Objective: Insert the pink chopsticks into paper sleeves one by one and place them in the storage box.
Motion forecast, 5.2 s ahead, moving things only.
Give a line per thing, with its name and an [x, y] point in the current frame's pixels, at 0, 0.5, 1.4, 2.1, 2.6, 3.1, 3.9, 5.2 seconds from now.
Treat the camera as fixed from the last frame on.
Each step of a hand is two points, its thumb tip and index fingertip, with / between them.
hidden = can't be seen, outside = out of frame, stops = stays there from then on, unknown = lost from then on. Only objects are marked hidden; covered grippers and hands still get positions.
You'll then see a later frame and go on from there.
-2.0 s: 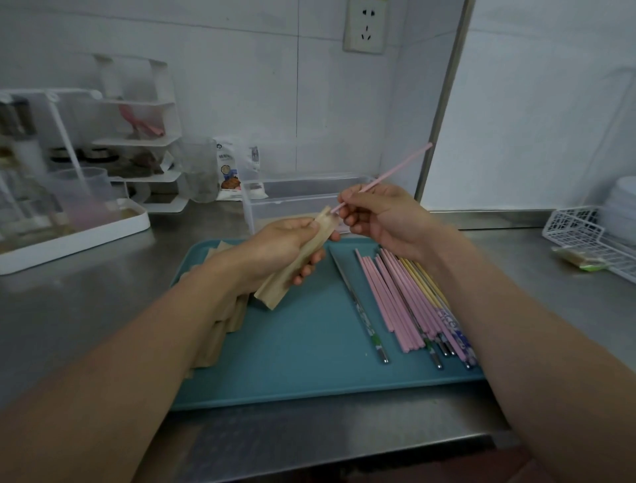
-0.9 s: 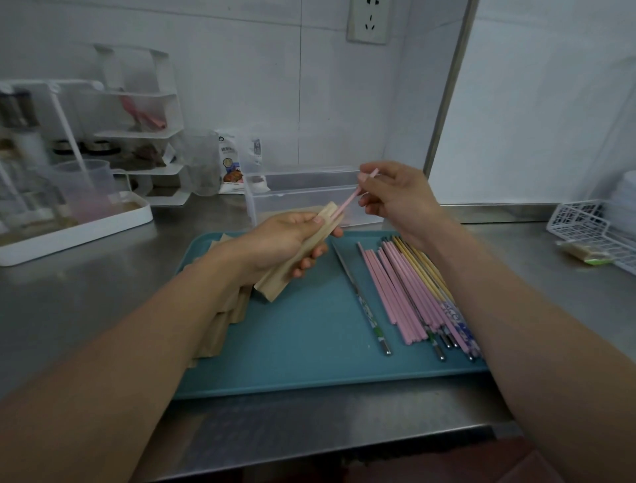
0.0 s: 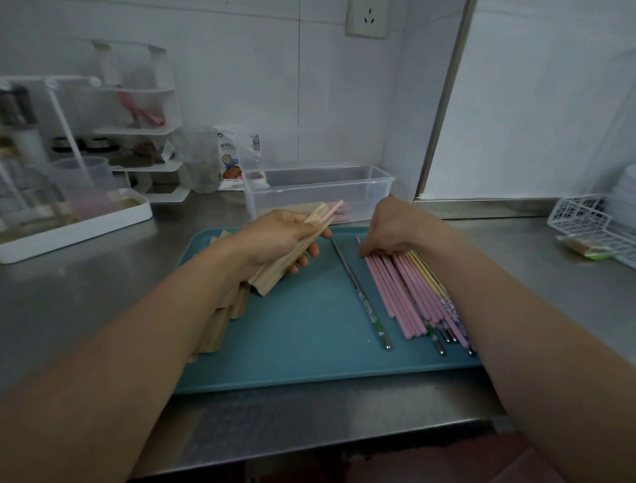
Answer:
brown paper sleeve: [291, 251] [294, 257] [293, 256] [296, 258] [294, 252] [301, 238] [287, 211] hidden
pink chopstick: [326, 215] [330, 222] [332, 219] [332, 222] [332, 214] [337, 203] hidden hidden
pink chopstick: hidden [374, 280] [388, 172] [358, 192] [329, 210] [336, 199] hidden hidden
left hand: [319, 218]/[332, 235] [323, 228]/[332, 247] [321, 227]/[330, 242] [329, 224]/[341, 240] [322, 218]/[336, 235] [314, 195]/[328, 218] [250, 202]/[253, 201] [320, 232]/[333, 226]
right hand: [359, 254]/[379, 247] [353, 240]/[367, 239] [357, 169]/[346, 186] [331, 203]/[320, 211] [356, 179]/[345, 181] [348, 187]/[339, 190] [323, 163]/[323, 163] [379, 254]/[407, 259]

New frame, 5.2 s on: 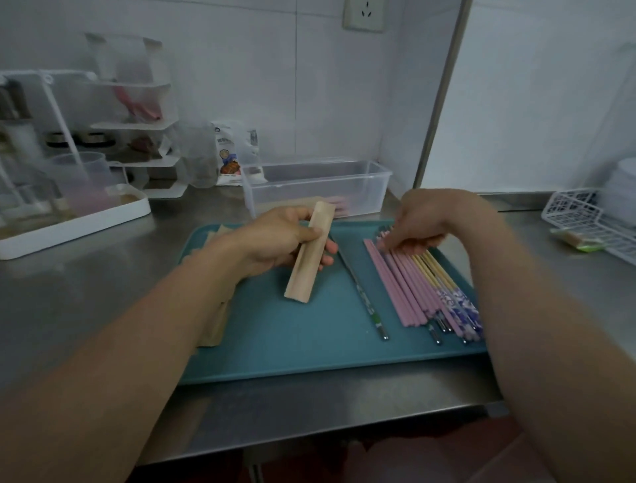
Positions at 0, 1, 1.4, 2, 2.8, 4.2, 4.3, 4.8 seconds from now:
brown paper sleeve: [310, 251] [305, 249] [292, 242] [295, 245] [294, 246] [291, 251] [291, 252] [296, 253]
pink chopstick: hidden [370, 219] [391, 159] [358, 191] [329, 212] [329, 216] [328, 218] [336, 219]
pink chopstick: hidden hidden hidden hidden hidden [382, 213] [386, 205] [369, 171]
left hand: [319, 227]/[332, 221] [325, 226]/[335, 232] [313, 203]/[328, 226] [321, 209]/[335, 230] [318, 210]/[333, 232] [315, 219]/[326, 236] [315, 221]/[326, 236] [321, 222]/[334, 237]
right hand: [377, 248]/[405, 253] [357, 187]/[351, 173] [355, 170]/[345, 179] [336, 207]/[334, 210] [346, 187]/[330, 191] [384, 174]/[379, 170] [372, 172]/[366, 155] [354, 180]/[346, 190]

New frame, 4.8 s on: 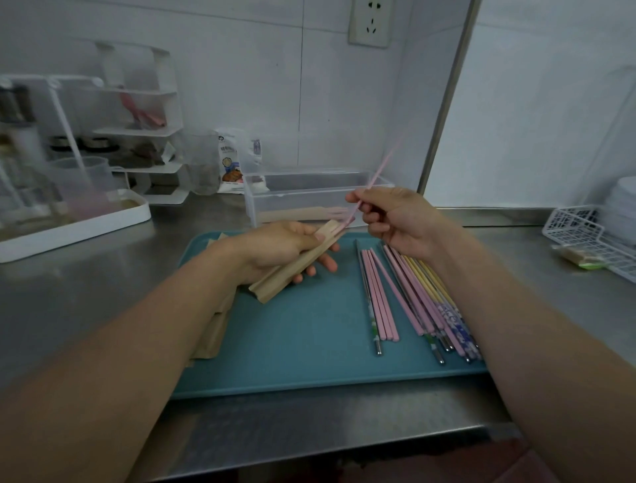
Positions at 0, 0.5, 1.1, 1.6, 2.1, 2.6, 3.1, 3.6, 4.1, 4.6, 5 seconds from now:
brown paper sleeve: [296, 263] [301, 259] [296, 260] [293, 256] [308, 227] [301, 179] [288, 211] hidden hidden hidden hidden
pink chopstick: [337, 230] [342, 222] [338, 222] [331, 219] [353, 205] [335, 163] hidden hidden hidden hidden hidden
pink chopstick: [372, 182] [368, 188] [345, 207] [330, 214] [352, 201] [334, 161] hidden hidden hidden hidden hidden
brown paper sleeve: hidden hidden hidden hidden hidden [232, 276] [230, 280] [271, 224] [303, 260] [299, 264] [298, 267]
pink chopstick: hidden hidden hidden hidden hidden hidden hidden hidden [383, 294] [366, 287] [372, 290]
left hand: [322, 233]/[335, 248] [326, 228]/[342, 242] [323, 228]/[337, 242] [317, 223]/[332, 236] [291, 187]/[307, 211] [270, 178]/[275, 189] [236, 222]/[238, 227] [283, 202]/[254, 185] [326, 230]/[327, 251] [326, 245]/[321, 256] [323, 234]/[320, 247]
right hand: [356, 192]/[348, 201] [346, 203]/[337, 210] [374, 183]/[370, 176] [349, 198]/[339, 200] [365, 196]/[358, 201] [343, 158]/[344, 165] [232, 252]/[262, 258] [263, 237]/[266, 239] [374, 274]/[389, 270] [358, 265]/[368, 268] [363, 261]/[360, 245]

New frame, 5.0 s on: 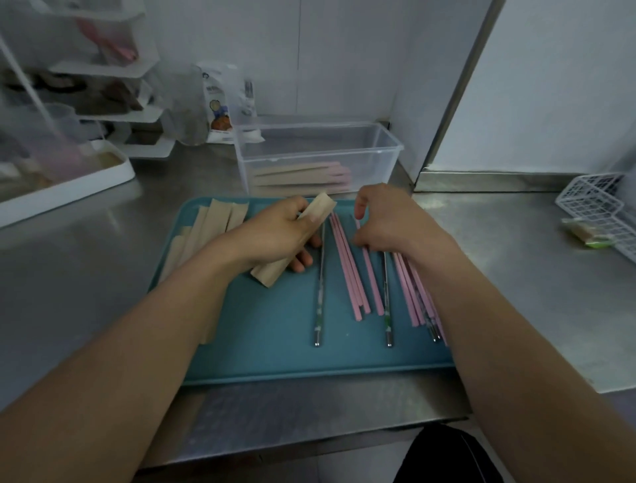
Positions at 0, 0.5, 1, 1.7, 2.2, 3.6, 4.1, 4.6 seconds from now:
brown paper sleeve: [294, 240] [290, 239] [293, 235] [299, 242] [293, 238] [281, 239] [285, 241] [287, 237]
pink chopstick: [369, 266] [382, 183] [400, 170] [382, 187] [344, 196] [317, 196] [325, 200] [331, 198]
pink chopstick: hidden hidden hidden hidden hidden [376, 259] [377, 252] [418, 152]
left hand: [321, 209]/[317, 221] [321, 209]/[317, 224] [316, 201]/[327, 223] [329, 212]/[334, 235] [319, 204]/[328, 226] [307, 202]/[317, 218] [314, 205]/[322, 221] [314, 202]/[321, 219]
right hand: [362, 236]/[360, 218] [360, 185]/[346, 164] [363, 172]/[356, 181] [342, 197]/[336, 213] [378, 163]/[372, 157] [364, 236]/[373, 240] [363, 223]/[375, 231] [374, 158]/[360, 160]

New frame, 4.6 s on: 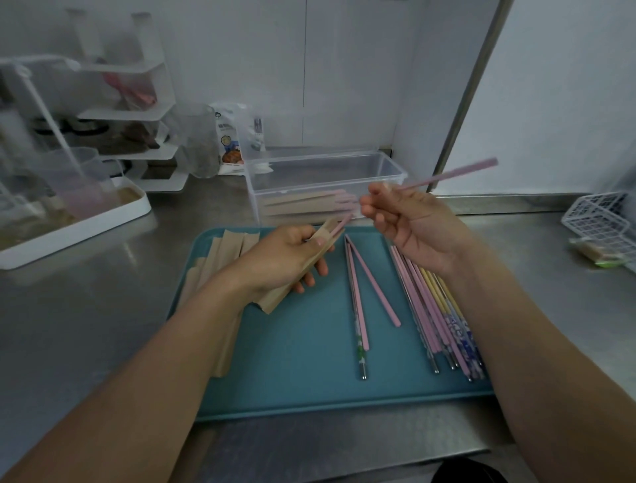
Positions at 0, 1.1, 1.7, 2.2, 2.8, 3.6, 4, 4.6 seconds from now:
brown paper sleeve: [298, 266] [302, 265] [298, 265] [321, 142] [297, 198] [297, 198] hidden hidden
pink chopstick: [340, 227] [345, 229] [340, 229] [375, 130] hidden hidden hidden hidden
pink chopstick: [422, 182] [365, 206] [338, 225] [375, 126] hidden hidden hidden hidden
brown paper sleeve: hidden hidden hidden [223, 276] [224, 282] [221, 258] [273, 249] [295, 254]
pink chopstick: [374, 282] [374, 282] [374, 282] [374, 282] [373, 285] [366, 252] [350, 168] [390, 172]
left hand: [324, 232]/[331, 248] [329, 236]/[336, 249] [332, 231]/[341, 243] [252, 211]/[236, 226] [257, 267]/[229, 282] [242, 241]/[227, 252] [295, 205]/[308, 233] [311, 219]/[323, 242]
right hand: [380, 189]/[366, 191] [396, 183]/[396, 170] [353, 213]/[344, 213] [388, 123]/[385, 128] [349, 241]/[369, 248] [358, 241]/[361, 244] [354, 196]/[342, 169] [381, 173]/[368, 181]

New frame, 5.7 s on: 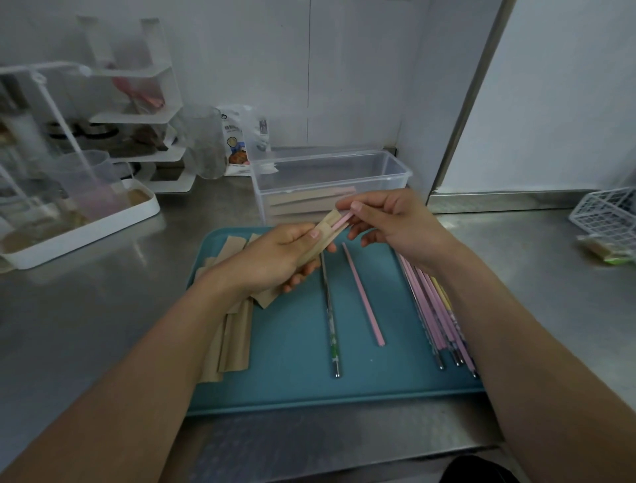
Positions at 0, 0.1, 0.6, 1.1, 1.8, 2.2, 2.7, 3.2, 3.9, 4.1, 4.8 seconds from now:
brown paper sleeve: [300, 258] [299, 258] [281, 253] [282, 252] [302, 263] [300, 266] [297, 262] [297, 261] [296, 165] [295, 176] [295, 200]
pink chopstick: [334, 225] [334, 225] [315, 217] [316, 210] [346, 226] [343, 232] [340, 225] [337, 224] [333, 148] [322, 160] hidden
pink chopstick: [364, 294] [364, 294] [370, 297] [377, 239] [397, 179] [372, 200] [346, 215] [335, 221] [332, 145] [322, 156] hidden
brown paper sleeve: hidden hidden hidden hidden hidden hidden hidden hidden [221, 280] [220, 280] [231, 222]
left hand: [320, 227]/[333, 246] [320, 228]/[333, 247] [299, 225]/[309, 242] [301, 222]/[312, 236] [328, 239]/[340, 248] [327, 241]/[339, 252] [323, 238]/[335, 247] [323, 235]/[335, 245] [244, 247]/[216, 250] [247, 274]/[208, 275] [227, 228]/[225, 234]
right hand: [356, 208]/[341, 207] [353, 208]/[338, 209] [351, 270]/[370, 276] [368, 209]/[351, 197] [374, 189]/[358, 198] [343, 217]/[335, 212] [385, 185]/[378, 175] [354, 211]/[345, 200] [352, 142]/[348, 144] [340, 154]/[337, 158] [330, 199]/[342, 209]

